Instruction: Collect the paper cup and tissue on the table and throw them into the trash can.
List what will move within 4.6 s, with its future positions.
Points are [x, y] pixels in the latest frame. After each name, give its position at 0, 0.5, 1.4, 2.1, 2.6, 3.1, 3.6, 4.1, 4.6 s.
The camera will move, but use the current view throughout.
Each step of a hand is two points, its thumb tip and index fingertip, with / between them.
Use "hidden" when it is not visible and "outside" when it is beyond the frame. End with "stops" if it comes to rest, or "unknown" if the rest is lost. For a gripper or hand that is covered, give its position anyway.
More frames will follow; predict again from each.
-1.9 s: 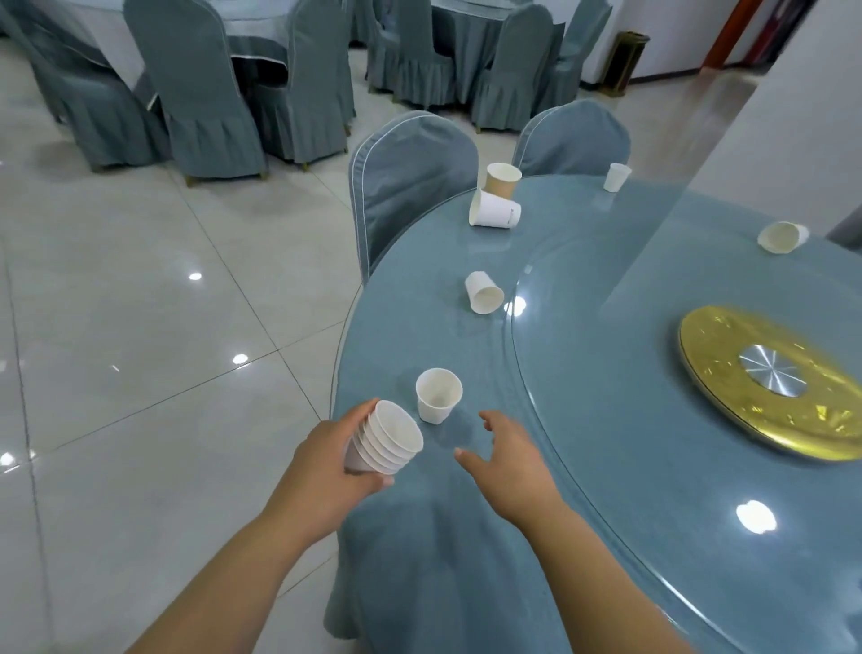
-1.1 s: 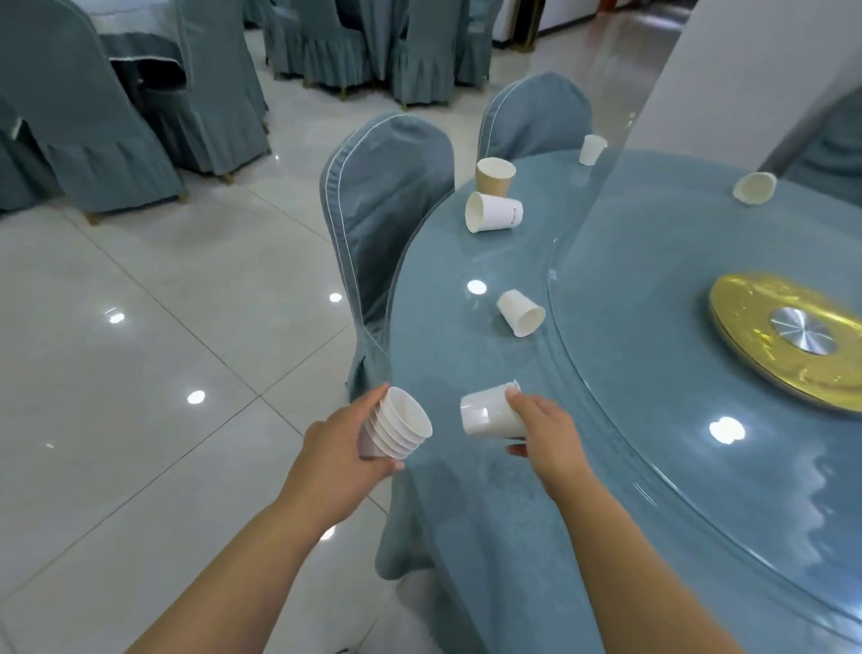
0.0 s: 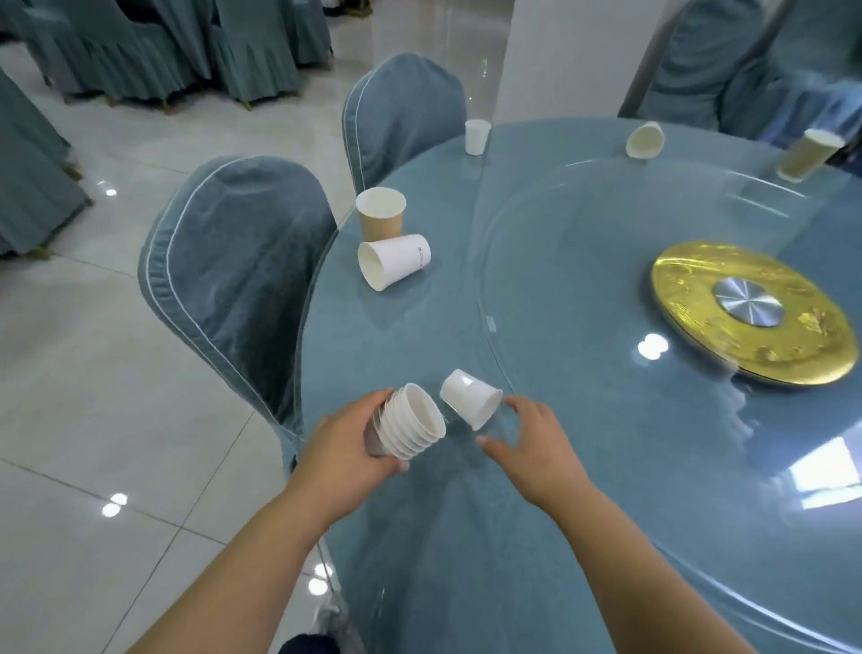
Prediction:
stack of small white paper cups: [405, 422] [397, 363] [421, 325] [452, 316] [453, 321] [487, 309] [491, 274] [444, 322] [470, 270]
small white paper cup: [470, 399] [469, 396] [451, 323] hidden hidden hidden hidden hidden hidden
large white paper cup: [393, 262] [393, 262] [393, 262] [401, 257] [410, 264] [437, 296] [448, 344] [443, 347] [458, 304]
left hand: [409, 465]/[400, 394] [385, 397]/[401, 346] [414, 358]/[440, 311] [371, 267]/[392, 248] [361, 285]/[388, 275] [417, 245]/[431, 247] [440, 292]/[445, 300] [396, 256]/[397, 258] [398, 240]/[380, 217]
right hand: [479, 435]/[503, 396] [461, 415]/[497, 380] [430, 309]/[457, 293] [446, 314]/[484, 285] [445, 320]/[486, 288] [479, 309]/[528, 278] [476, 288]/[536, 238] [407, 349]/[448, 289] [441, 282]/[483, 241]

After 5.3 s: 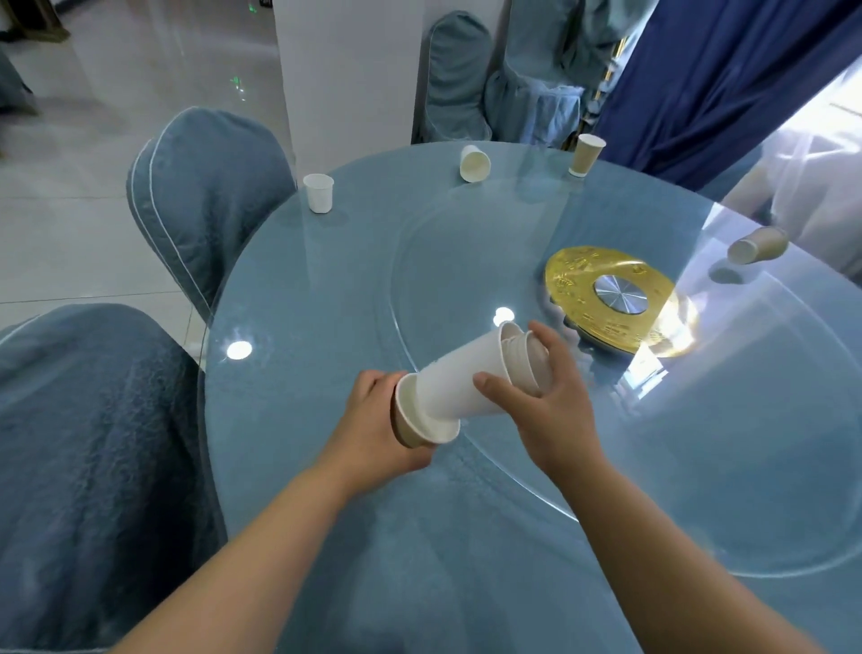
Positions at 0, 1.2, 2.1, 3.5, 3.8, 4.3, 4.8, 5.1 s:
stack of small white paper cups: [528, 363] [815, 527] outside outside outside outside outside hidden
large white paper cup: [465, 379] outside outside outside outside outside hidden hidden
brown paper cup: [419, 413] [695, 559] [839, 569] [826, 535] outside outside outside outside
left hand: [430, 450]/[424, 386] [831, 614]/[798, 497] outside outside outside outside unknown
right hand: [475, 381]/[520, 322] outside outside outside outside outside unknown

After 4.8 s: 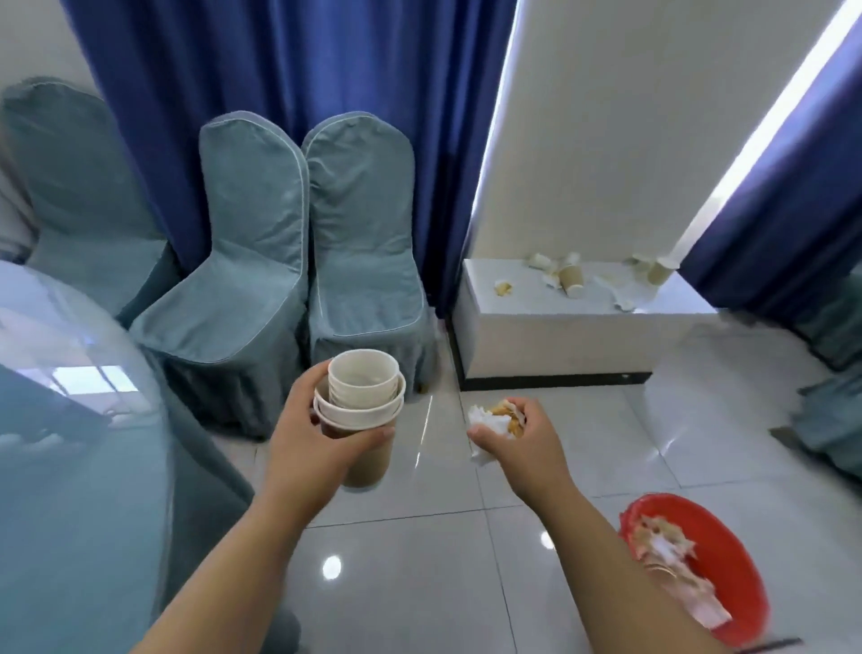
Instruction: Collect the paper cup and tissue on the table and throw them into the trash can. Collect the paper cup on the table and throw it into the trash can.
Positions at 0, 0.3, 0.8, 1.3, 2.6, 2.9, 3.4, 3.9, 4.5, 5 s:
stack of small white paper cups: [364, 378] [544, 358] [671, 364] [760, 424] hidden hidden hidden hidden hidden hidden
large white paper cup: [360, 411] [538, 382] [659, 373] [745, 426] hidden hidden hidden hidden hidden hidden
brown paper cup: [361, 452] [477, 443] [562, 458] [620, 499] [683, 539] [683, 539] [683, 539] hidden hidden hidden
crumpled stained tissues: [496, 423] [640, 442] [725, 488] [783, 507] hidden hidden hidden hidden hidden hidden
left hand: [396, 442]/[354, 369] [565, 408]/[537, 350] [676, 390]/[669, 360] [763, 443]/[756, 422] [808, 474]/[810, 476] [829, 513]/[836, 516] [770, 623]/[774, 629] outside unknown
right hand: [471, 431]/[494, 406] [618, 438]/[644, 424] [718, 466]/[733, 478] [766, 496]/[800, 503] [809, 527]/[810, 545] [823, 542]/[827, 551] [737, 650]/outside outside outside outside

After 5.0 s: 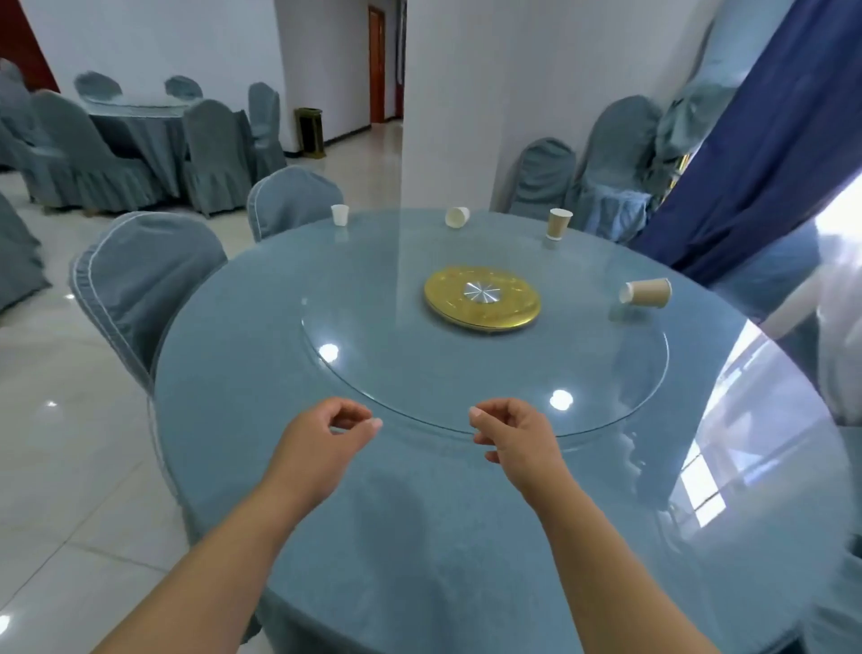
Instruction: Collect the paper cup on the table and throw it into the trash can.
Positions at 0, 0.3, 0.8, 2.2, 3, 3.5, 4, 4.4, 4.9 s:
brown paper cup: [646, 293] [646, 293] [646, 293] [646, 293] [646, 293] [646, 293] [626, 382] [589, 389] [477, 438]
left hand: [376, 423]/[370, 423] [449, 408]/[442, 398] [502, 421]/[495, 402] [501, 411]/[470, 396] [548, 412]/[519, 391] [557, 414]/[529, 392] [544, 411]/[518, 393] [530, 412]/[505, 396] [511, 448]/[468, 391]
right hand: [470, 412]/[473, 415] [519, 385]/[522, 389] [560, 403]/[566, 407] [556, 434]/[554, 411] [594, 426]/[598, 403] [639, 400]/[659, 373] [636, 393]/[664, 353] [608, 388]/[624, 363] [492, 393]/[483, 393]

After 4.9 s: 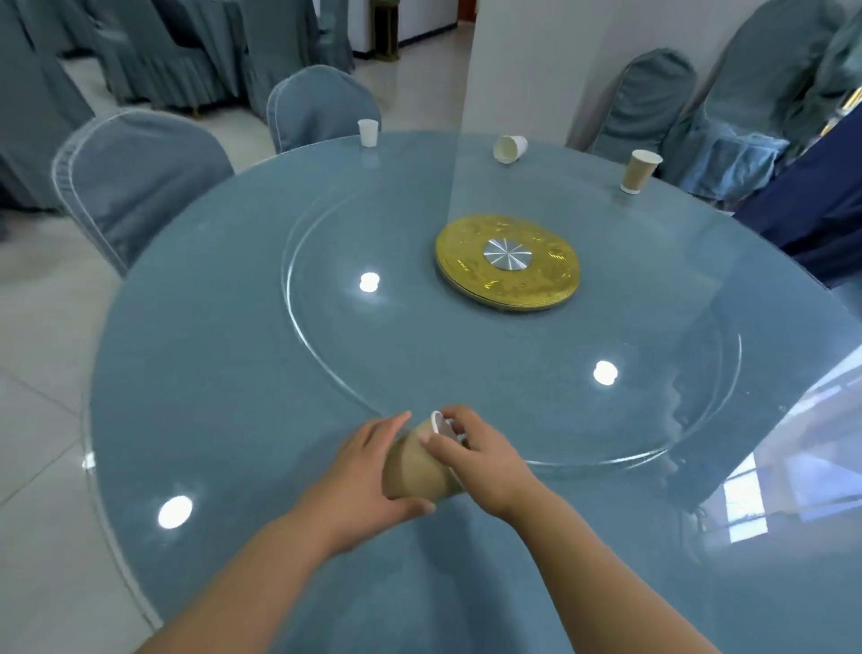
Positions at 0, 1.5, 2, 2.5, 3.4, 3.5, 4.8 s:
brown paper cup: [422, 463] outside outside outside outside outside outside
left hand: [438, 508]/[411, 408] outside outside outside [102, 14]/outside [120, 17]/outside [310, 34]/[325, 22]
right hand: [419, 435]/[427, 417] outside/[8, 177] outside [61, 65]/[71, 64] [128, 29]/[133, 29] [145, 30]/[151, 31] [314, 72]/[318, 76]

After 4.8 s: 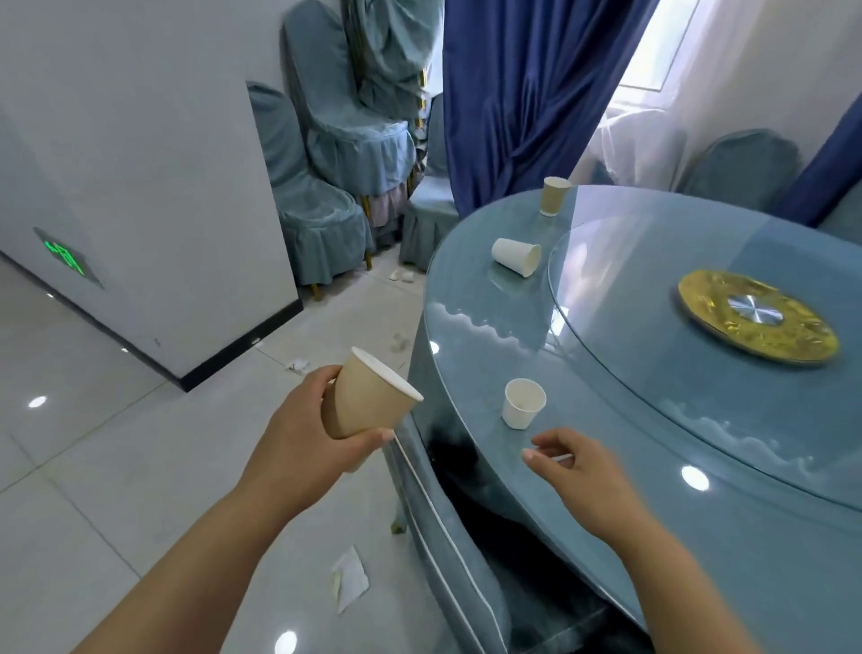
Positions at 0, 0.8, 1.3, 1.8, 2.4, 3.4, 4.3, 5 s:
brown paper cup: [370, 398] [366, 276] [344, 214] [415, 194] [465, 194] [503, 180] [510, 173] [528, 184]
large white paper cup: [516, 256] [516, 256] [516, 256] [516, 256] [516, 256] [520, 197] [523, 192] [544, 210]
left hand: [391, 427]/[353, 366] [373, 291]/[361, 257] [344, 230]/[347, 199] [414, 204]/[421, 182] [462, 206]/[469, 186] [496, 190]/[509, 173] [506, 184]/[519, 158] [520, 193]/[547, 169]
right hand: [523, 451]/[529, 444] [464, 329]/[471, 329] [406, 274]/[417, 275] [464, 246]/[473, 250] [512, 250]/[533, 262] [515, 169]/[515, 172] [554, 170]/[574, 181] [543, 164]/[565, 184]

